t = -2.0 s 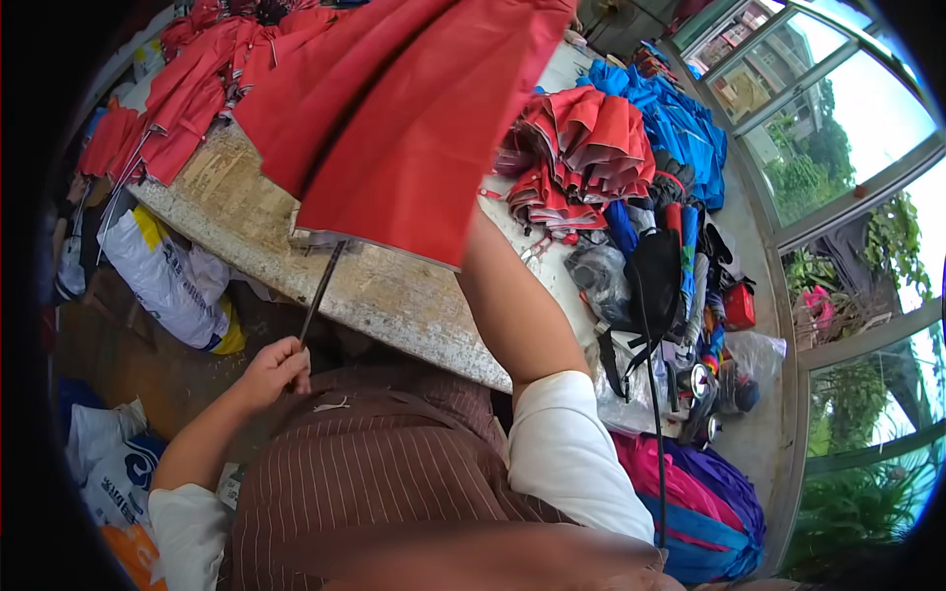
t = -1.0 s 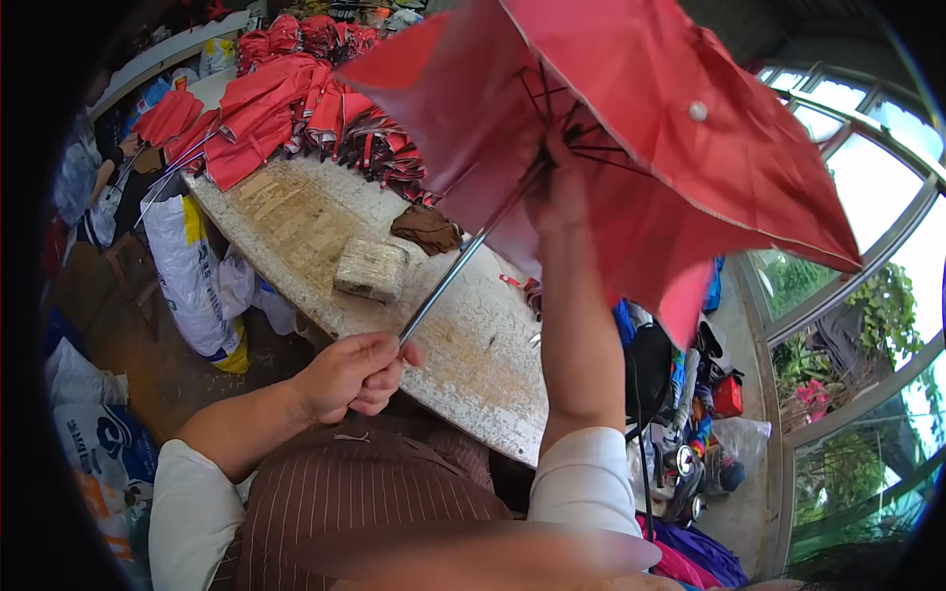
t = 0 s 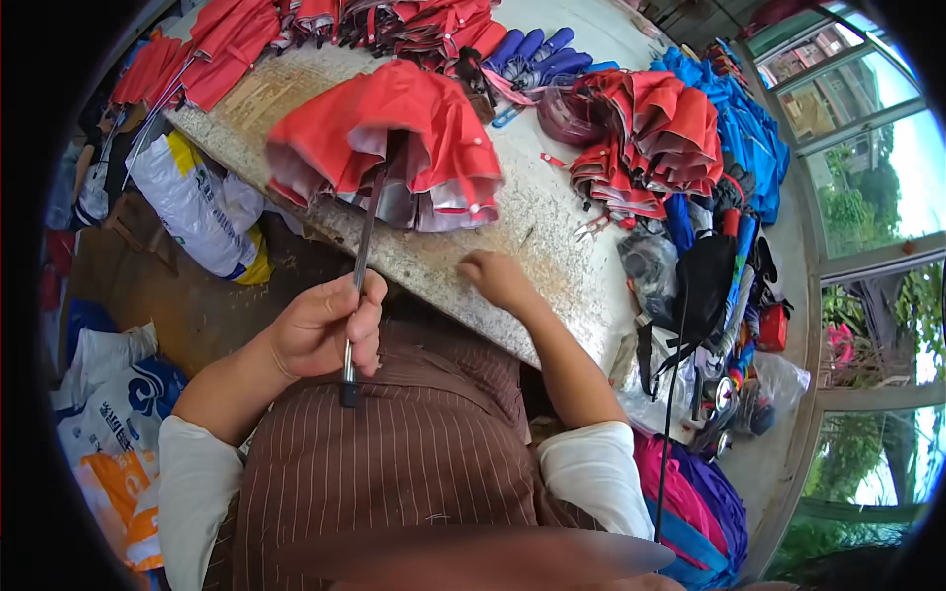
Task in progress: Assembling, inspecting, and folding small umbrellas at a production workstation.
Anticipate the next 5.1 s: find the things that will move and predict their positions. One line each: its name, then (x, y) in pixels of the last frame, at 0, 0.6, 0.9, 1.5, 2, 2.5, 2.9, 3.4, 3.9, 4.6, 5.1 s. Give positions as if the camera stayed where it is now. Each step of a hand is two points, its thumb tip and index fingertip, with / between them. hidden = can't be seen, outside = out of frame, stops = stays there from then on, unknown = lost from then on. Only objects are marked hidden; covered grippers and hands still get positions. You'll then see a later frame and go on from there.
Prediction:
red folding umbrella: (387, 152) (391, 165) (386, 172) (399, 177) stops
small thread snips: (591, 228) (570, 217) (518, 263) (447, 280) (417, 236) (411, 255) (414, 224) (413, 223) (419, 233) (420, 260) (430, 255)
left hand: (342, 274)/(369, 288) (364, 312)/(401, 323) (392, 327)/(421, 321) (437, 227)/(440, 231) (419, 236)/(421, 241) (400, 250)/(405, 251) (419, 227)/(421, 222) (408, 219)/(409, 227) (417, 223)/(419, 228) (401, 247)/(402, 259) (388, 258)/(392, 274)
right hand: (466, 262)/(468, 262) (583, 232)/(581, 226) (532, 283)/(524, 270) (474, 289)/(448, 291) (433, 269)/(424, 269) (441, 276)/(422, 288) (443, 251)/(426, 260) (445, 248)/(426, 258) (445, 254)/(439, 259) (446, 280)/(457, 268) (448, 276)/(465, 263)

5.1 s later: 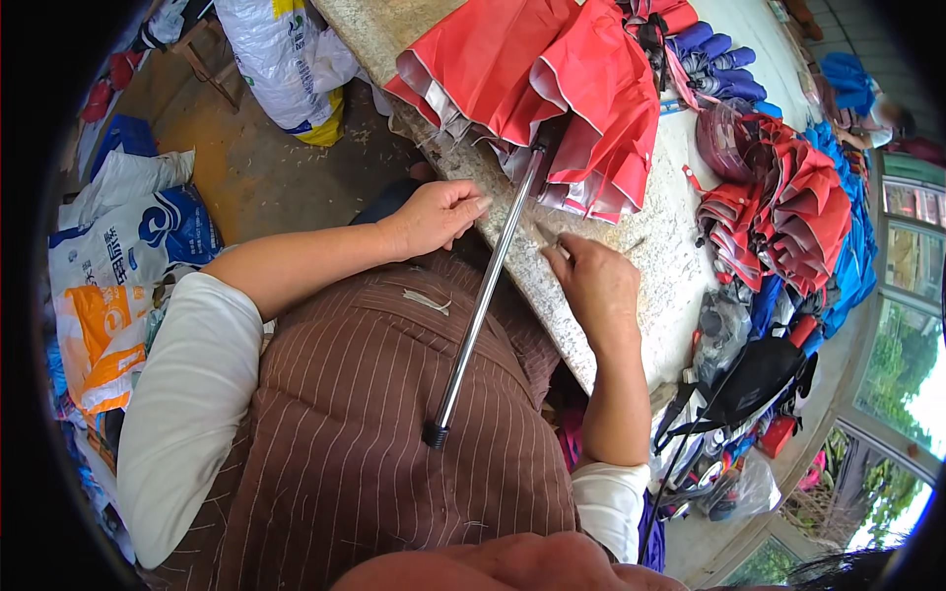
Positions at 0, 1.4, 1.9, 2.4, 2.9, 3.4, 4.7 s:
red folding umbrella: (541, 126) (540, 102) (531, 99) (528, 99) (527, 100) (526, 99) (518, 98)
small thread snips: (554, 244) (599, 214) (571, 236) (585, 225) (580, 223) (578, 184) (528, 208)
left hand: (486, 201)/(481, 219) (495, 219)/(549, 202) (484, 218)/(541, 199) (479, 219)/(539, 198) (476, 218)/(537, 197) (475, 225)/(537, 202) (465, 221)/(530, 198)
right hand: (546, 254)/(568, 246) (604, 228)/(575, 224) (573, 249)/(546, 247) (585, 237)/(557, 230) (582, 233)/(551, 229) (582, 204)/(545, 197) (533, 220)/(511, 220)

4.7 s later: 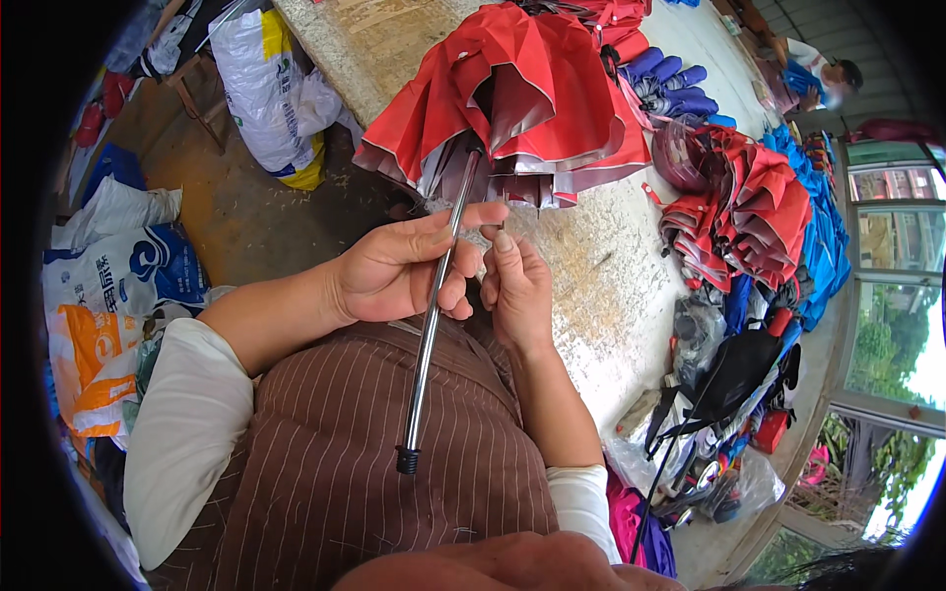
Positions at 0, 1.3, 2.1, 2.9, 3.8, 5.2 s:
red folding umbrella: (486, 129) (510, 83) (478, 137) (474, 132) (476, 134) (497, 133)
small thread snips: (500, 225) (481, 289) (517, 261) (502, 267) (487, 205) (525, 291)
left hand: (447, 228)/(500, 212) (428, 241)/(510, 220) (468, 221)/(485, 214) (415, 225)/(426, 230) (474, 180)/(471, 175) (498, 183)/(527, 187)
right hand: (505, 234)/(486, 238) (491, 298)/(498, 278) (518, 278)/(500, 272) (498, 271)/(477, 278) (493, 216)/(468, 220) (531, 300)/(513, 298)

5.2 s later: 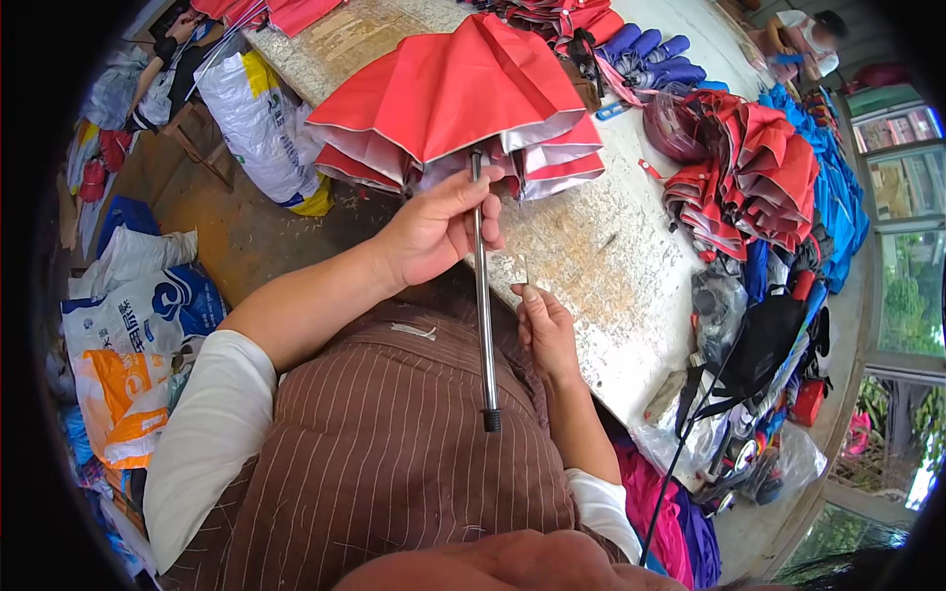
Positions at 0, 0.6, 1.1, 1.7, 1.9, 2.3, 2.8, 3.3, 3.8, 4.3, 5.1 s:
red folding umbrella: (467, 130) (478, 176) (504, 177) (519, 175) (519, 176) (519, 182) stops
small thread snips: (526, 282) (549, 301) (552, 296) (535, 278) (526, 264) (545, 303) (545, 285) (533, 303) (517, 307) (531, 286) (574, 282)
left hand: (472, 177)/(505, 176) (453, 240)/(494, 231) (476, 263)/(492, 250) (509, 236)/(508, 250) (507, 235)/(505, 248) (478, 265)/(465, 290) (487, 282)/(479, 302) (489, 272)/(489, 270) (492, 283)/(500, 260) (500, 287)/(522, 261) (492, 268)/(507, 266)
right hand: (532, 290)/(516, 291) (548, 310)/(532, 306) (549, 311)/(535, 306) (530, 293)/(531, 284) (522, 273)/(523, 267) (558, 305)/(531, 307) (562, 282)/(532, 283) (548, 306)/(519, 307) (528, 308)/(508, 314) (527, 300)/(522, 295) (554, 283)/(551, 289)

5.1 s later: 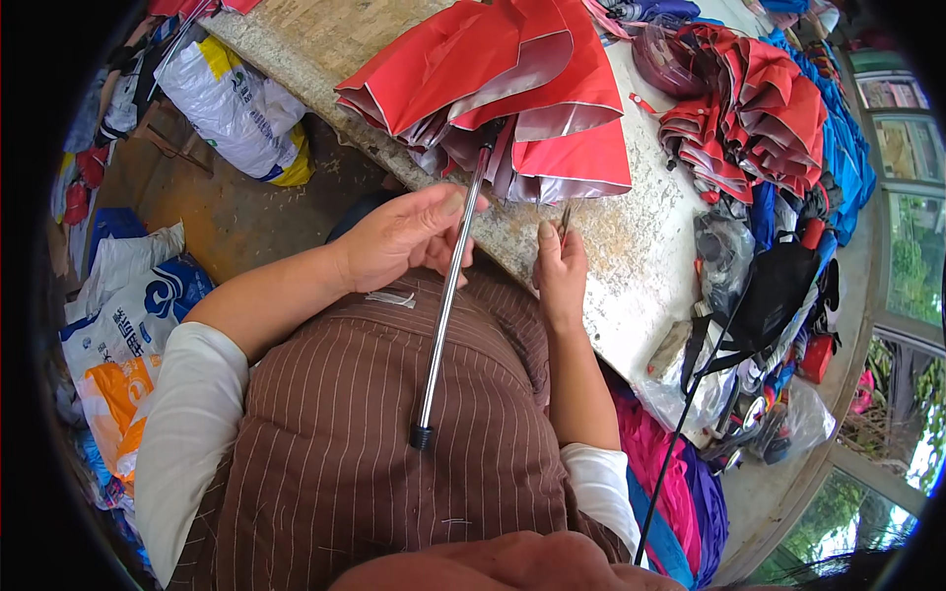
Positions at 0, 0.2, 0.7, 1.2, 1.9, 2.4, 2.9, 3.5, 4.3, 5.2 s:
red folding umbrella: (492, 118) (498, 110) (458, 77) (422, 107) (388, 110) (397, 106) stops
small thread snips: (563, 226) (540, 204) (654, 182) (512, 233) (488, 233) (504, 213) (452, 255) (445, 209) (448, 212) (465, 190)
left hand: (461, 214)/(481, 211) (485, 209)/(506, 204) (412, 237)/(469, 213) (392, 222)/(448, 198) (365, 229)/(413, 216) (377, 213)/(412, 213) (373, 206)/(401, 206) (367, 197)/(385, 192) (360, 191)/(380, 185) (359, 199)/(379, 193)
right hand: (541, 227)/(538, 235) (527, 196)/(531, 208) (584, 184)/(578, 201) (521, 239)/(495, 241) (501, 234)/(465, 242) (494, 231)/(518, 200) (456, 261)/(474, 238) (448, 207)/(434, 221) (443, 223)/(431, 239) (463, 206)/(442, 220)

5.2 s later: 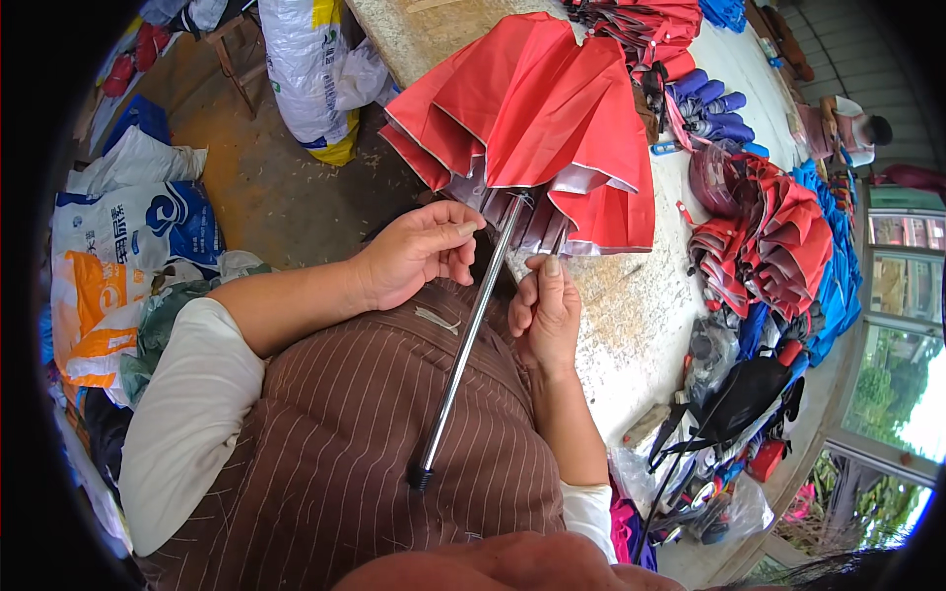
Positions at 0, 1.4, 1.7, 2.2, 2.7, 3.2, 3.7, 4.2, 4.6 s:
small thread snips: (554, 254) (531, 301) (558, 257) (563, 270) (541, 276) (523, 270) (491, 229) (482, 205) (520, 288)
left hand: (465, 227)/(480, 227) (473, 213)/(486, 207) (483, 206)/(496, 210) (485, 198)/(492, 209) (486, 180)/(502, 201) (466, 172)/(480, 187) (465, 185)/(468, 194) (462, 186)/(468, 196) (468, 206)/(476, 223)
right hand: (550, 268)/(524, 271) (538, 298)/(514, 292) (556, 266)/(532, 261) (562, 281)/(540, 279) (537, 283)/(525, 279) (517, 279)/(514, 267) (492, 244)/(516, 230) (481, 219)/(505, 208) (513, 294)/(523, 284)

